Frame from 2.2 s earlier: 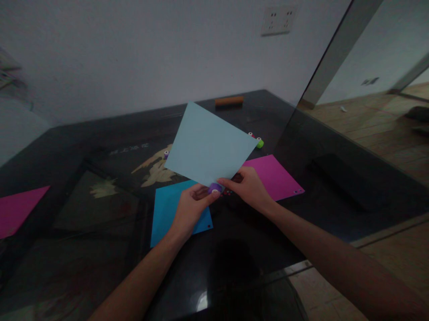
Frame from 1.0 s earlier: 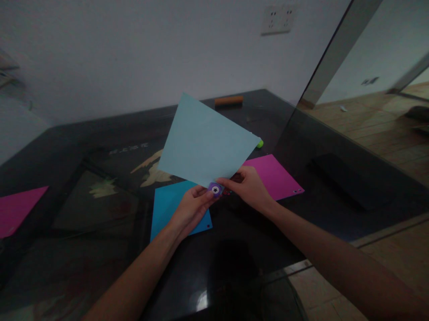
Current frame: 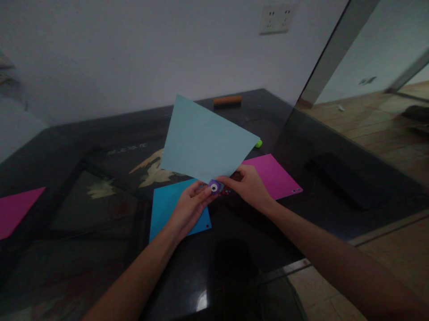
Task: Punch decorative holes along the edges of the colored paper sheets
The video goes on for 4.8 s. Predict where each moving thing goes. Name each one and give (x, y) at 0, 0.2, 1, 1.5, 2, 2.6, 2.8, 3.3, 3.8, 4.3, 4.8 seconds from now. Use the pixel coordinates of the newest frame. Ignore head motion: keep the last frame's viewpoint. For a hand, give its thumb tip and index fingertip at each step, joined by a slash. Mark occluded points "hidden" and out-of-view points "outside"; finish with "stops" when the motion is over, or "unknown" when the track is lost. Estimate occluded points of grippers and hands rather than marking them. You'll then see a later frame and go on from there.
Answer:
pale blue paper sheet: (204, 142) (206, 144) (224, 131) (224, 128) (224, 128) (225, 128) (224, 129) (227, 127) (228, 125) (239, 118) (287, 108)
purple craft hole punch: (215, 186) (217, 187) (218, 191) (218, 192) (218, 194) (220, 190) (205, 182) (204, 183) (210, 186) (212, 187) (212, 175)
left hand: (213, 188)/(214, 181) (216, 189)/(217, 183) (223, 198)/(220, 182) (224, 201)/(222, 183) (220, 202)/(227, 185) (222, 198)/(218, 175) (205, 180)/(204, 169) (202, 178)/(201, 168) (207, 182)/(207, 172) (210, 183)/(214, 175) (219, 176)/(218, 170)
right hand: (216, 179)/(220, 180) (218, 178)/(219, 179) (227, 165)/(231, 168) (228, 164)/(230, 167) (228, 164)/(230, 167) (228, 164)/(230, 167) (228, 164)/(228, 166) (230, 162)/(230, 164) (231, 160)/(232, 163) (240, 152)/(241, 156) (278, 143)/(278, 148)

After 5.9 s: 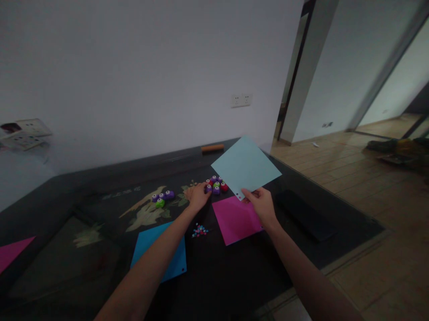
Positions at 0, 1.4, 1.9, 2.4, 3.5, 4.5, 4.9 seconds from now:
pale blue paper sheet: (245, 169) (220, 187) (221, 192) (230, 198) (239, 216) stops
left hand: (210, 191)/(210, 186) (204, 196)/(202, 192) (205, 195)/(203, 195) (213, 201)/(205, 186) (222, 218)/(218, 209) (213, 207)/(211, 198) (215, 206)/(213, 199)
right hand: (241, 189)/(245, 193) (236, 197)/(235, 194) (238, 197)/(240, 192) (247, 192)/(249, 189) (253, 209)/(254, 205) (253, 203)/(248, 197) (252, 202)/(248, 198)

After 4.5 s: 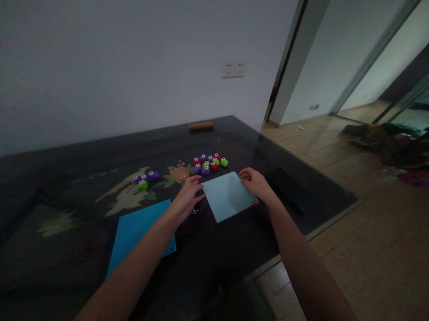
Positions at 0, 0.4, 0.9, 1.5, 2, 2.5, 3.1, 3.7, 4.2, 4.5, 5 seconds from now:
left hand: (204, 186)/(201, 178) (205, 186)/(203, 178) (202, 181)/(199, 173) (123, 201)/(119, 216) (114, 209)/(113, 222) (135, 225)/(130, 208) (138, 229)/(137, 210) (138, 229)/(136, 211) (127, 221)/(128, 210) (120, 226)/(126, 218) (125, 241)/(112, 254)
right hand: (245, 181)/(239, 176) (244, 180)/(240, 177) (244, 178)/(242, 176) (243, 172)/(242, 172) (183, 183)/(181, 184) (161, 222)/(165, 200) (163, 222)/(166, 199) (162, 221)/(162, 198) (164, 220)/(165, 201) stops

